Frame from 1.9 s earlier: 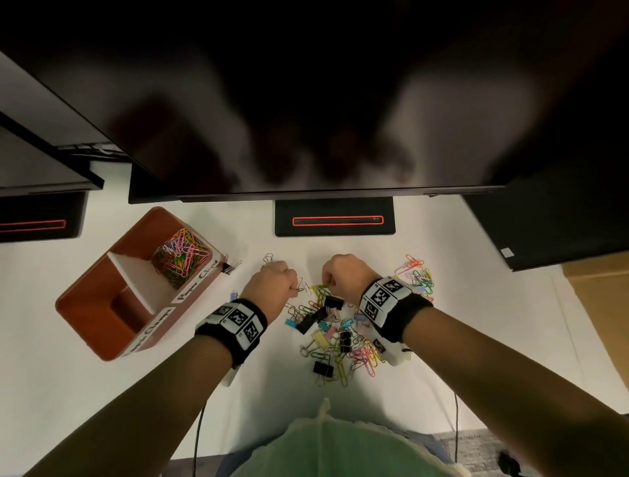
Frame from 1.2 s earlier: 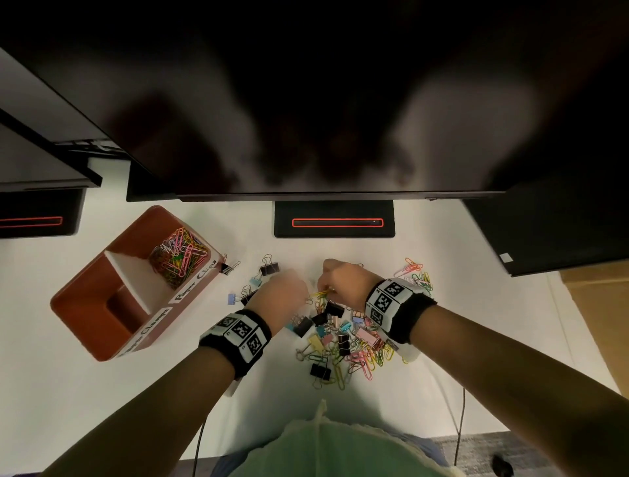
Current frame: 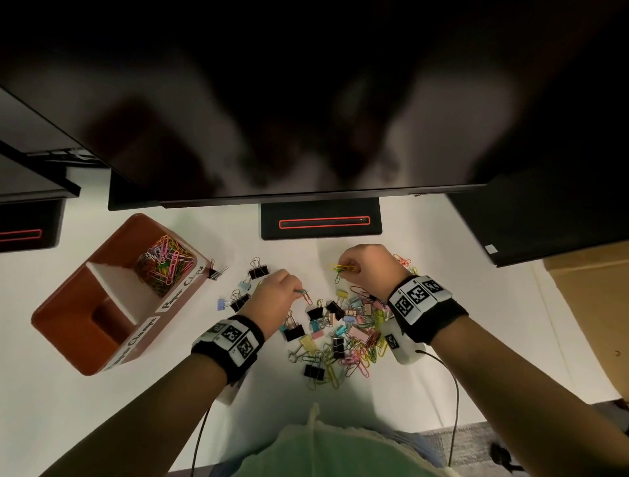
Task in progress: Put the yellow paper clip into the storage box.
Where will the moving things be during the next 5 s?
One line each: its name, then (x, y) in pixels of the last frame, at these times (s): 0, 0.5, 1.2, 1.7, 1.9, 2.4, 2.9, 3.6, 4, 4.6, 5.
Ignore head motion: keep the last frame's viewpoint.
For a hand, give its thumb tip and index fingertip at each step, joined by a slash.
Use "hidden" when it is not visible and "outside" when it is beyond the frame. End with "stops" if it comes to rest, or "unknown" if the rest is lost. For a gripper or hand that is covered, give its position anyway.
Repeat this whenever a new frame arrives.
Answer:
yellow paper clips: (342, 269) (165, 247) hidden hidden hidden hidden hidden hidden hidden hidden hidden
yellow paper clip: (258, 288) (258, 288) (258, 288) (258, 288) (258, 288) hidden hidden hidden (264, 285) (267, 289) (147, 273)
black binder clip: (294, 332) (293, 333) (292, 334) (262, 311) (239, 320) hidden hidden hidden hidden hidden (236, 328)
black binder clip: (335, 310) (324, 314) (313, 318) (338, 268) (335, 263) (329, 256) stops
left hand: (297, 292)/(298, 291) (149, 267)/(143, 263) (300, 348)/(301, 322) (256, 312)/(261, 306) (245, 322)/(253, 309) (276, 307)/(277, 305) (274, 311)/(275, 314) (256, 292)/(256, 294) (255, 295)/(256, 298) (256, 291)/(260, 290) (170, 257)/(168, 257)
right hand: (342, 270)/(339, 267) (171, 252)/(170, 247) (309, 338)/(302, 313) (331, 274)/(329, 262) (334, 276)/(324, 260) (319, 301)/(316, 304) (310, 298)/(309, 299) (297, 290)/(296, 290) (306, 290)/(299, 293) (305, 293)/(300, 296) (242, 252)/(237, 253)

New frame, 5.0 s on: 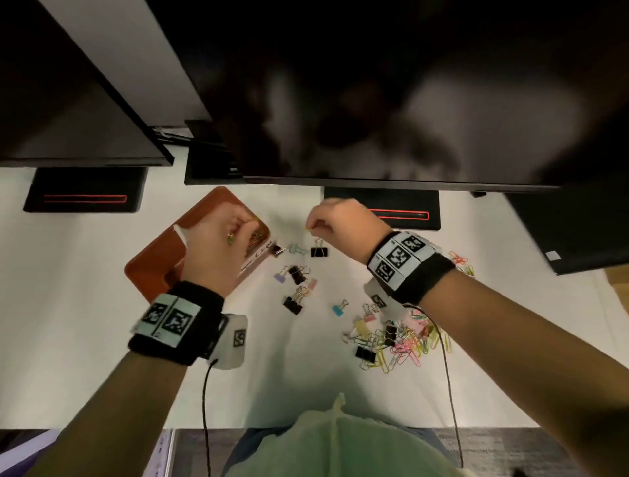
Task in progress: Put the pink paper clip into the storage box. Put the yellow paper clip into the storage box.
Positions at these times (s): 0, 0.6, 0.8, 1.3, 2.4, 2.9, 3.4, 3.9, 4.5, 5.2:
pink paper clip: hidden hidden hidden hidden (396, 336) (396, 336) (393, 330) (395, 328) (392, 332) (267, 253)
black binder clip: (366, 354) (366, 354) (366, 354) (366, 354) (330, 319) (322, 309) stops
black binder clip: (293, 305) (293, 305) (290, 306) (291, 284) (291, 284) (291, 284) (291, 284) (291, 284) (291, 284) hidden
blue binder clip: (338, 310) (338, 310) (338, 310) (337, 312) hidden (319, 290) stops
yellow binder clip: (359, 327) (359, 327) (359, 327) (359, 327) (344, 301) (340, 296) stops
left hand: (255, 224)/(254, 224) (267, 283)/(270, 264) (305, 316)/(294, 283) (352, 327)/(359, 307) (351, 335)/(343, 306) (383, 361)/(366, 323) (369, 338)/(364, 331) (368, 333)/(362, 324) (359, 335)/(357, 332) (232, 245)/(228, 242)
right hand: (315, 228)/(308, 229) (308, 267)/(301, 253) (372, 333)/(368, 301) (406, 306)/(395, 291) (410, 335)/(397, 319) (407, 347)/(391, 312) (396, 332)/(394, 323) (419, 346)/(395, 321) (398, 330)/(398, 327) (281, 256)/(277, 255)

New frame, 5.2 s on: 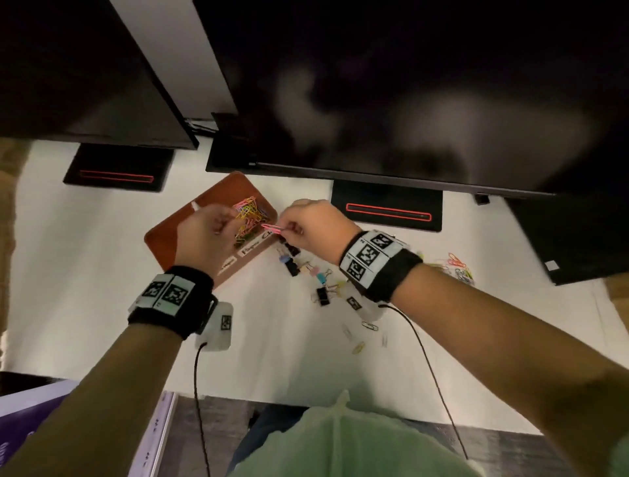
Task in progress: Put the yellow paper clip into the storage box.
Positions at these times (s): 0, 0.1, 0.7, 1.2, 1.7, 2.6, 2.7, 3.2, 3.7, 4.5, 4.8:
pink paper clip: (272, 228) (240, 211) hidden hidden hidden hidden hidden hidden hidden hidden hidden
black binder clip: (322, 296) (322, 296) (322, 296) (296, 274) hidden hidden hidden hidden (289, 283) stops
yellow binder clip: (339, 285) (339, 285) (339, 285) (339, 285) (339, 285) (329, 275) (327, 267) (318, 258) stops
left hand: (242, 220)/(239, 217) (231, 215)/(230, 211) (323, 307)/(318, 277) (302, 283)/(300, 264) (325, 290)/(323, 282) (318, 279)/(314, 279) (317, 275)/(314, 275) (310, 270)/(307, 267) (339, 305)/(345, 306) (350, 333)/(349, 332) (359, 345)/(361, 336)
right hand: (285, 232)/(281, 232) (253, 216)/(251, 213) (359, 308)/(352, 281) (370, 288)/(366, 265) (356, 290)/(344, 272) (347, 290)/(340, 280) (346, 286)/(342, 282) (375, 293)/(368, 291) (380, 315)/(377, 316) (392, 343)/(387, 340) (406, 335)/(394, 314)

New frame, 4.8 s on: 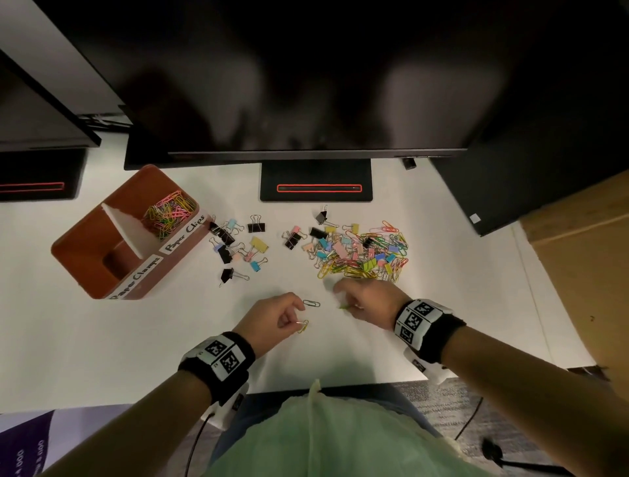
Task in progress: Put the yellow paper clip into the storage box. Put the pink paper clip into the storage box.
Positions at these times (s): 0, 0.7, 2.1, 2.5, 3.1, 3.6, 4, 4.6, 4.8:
left hand: (302, 324)/(303, 315) (306, 309)/(309, 304) (314, 273)/(313, 271) (267, 254)/(267, 252) (136, 220)/(133, 203) (281, 259)/(284, 238) (333, 261)/(332, 243) (314, 263)/(309, 241) (342, 306)/(330, 259)
right hand: (347, 307)/(335, 288) (346, 271)/(344, 263) (346, 274)/(342, 271) (328, 262)/(322, 259) (145, 200)/(142, 180) (326, 255)/(325, 248) (377, 305)/(370, 290) (380, 278)/(371, 255) (381, 285)/(369, 256)

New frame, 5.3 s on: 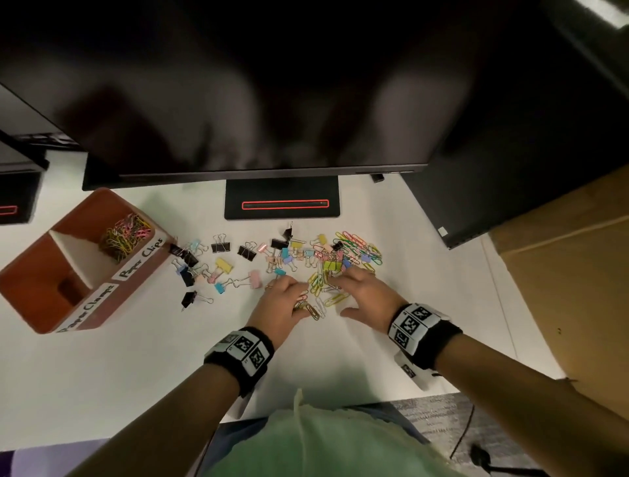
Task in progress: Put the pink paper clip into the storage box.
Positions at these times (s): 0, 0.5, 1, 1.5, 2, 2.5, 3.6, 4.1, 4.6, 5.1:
yellow-green paper clips: (316, 283) (316, 287) (314, 290) (311, 287) (307, 293) (285, 286) hidden hidden hidden hidden
yellow paper clip: hidden hidden hidden (289, 306) (289, 302) (258, 296) hidden hidden hidden hidden
left hand: (309, 311)/(307, 284) (301, 294)/(302, 291) (296, 293)/(298, 292) (286, 305)/(292, 293) (285, 309)/(279, 300) (254, 299)/(240, 301) (257, 291)/(264, 279) (302, 266)/(311, 244) (293, 269)/(292, 242) (272, 256)/(274, 246)
right hand: (342, 312)/(329, 279) (333, 300)/(311, 272) (324, 286)/(320, 283) (322, 287)/(321, 284) (321, 292)/(318, 291) (296, 287)/(294, 288) (307, 298)/(313, 283) (325, 305)/(322, 301) (362, 281)/(355, 280) (359, 257)/(353, 255)

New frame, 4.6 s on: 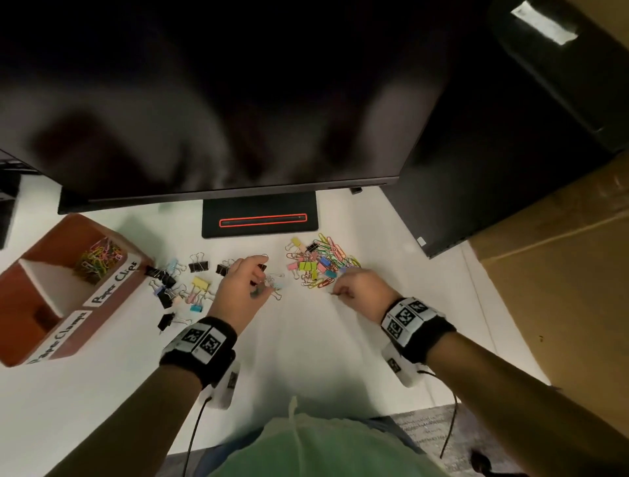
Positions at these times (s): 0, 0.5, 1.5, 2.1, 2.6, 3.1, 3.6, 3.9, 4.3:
left hand: (271, 286)/(269, 260) (248, 275)/(250, 265) (272, 280)/(273, 277) (267, 280)/(269, 281) (280, 261)/(290, 251) (293, 262)/(294, 253) (281, 265)/(285, 263) (275, 269)/(288, 261) (285, 265)/(288, 264)
right hand: (341, 295)/(334, 294) (338, 270)/(333, 269) (337, 277)/(331, 276) (335, 278)/(333, 276) (341, 280)/(337, 278) (340, 272)/(335, 265) (340, 274)/(335, 271) stops

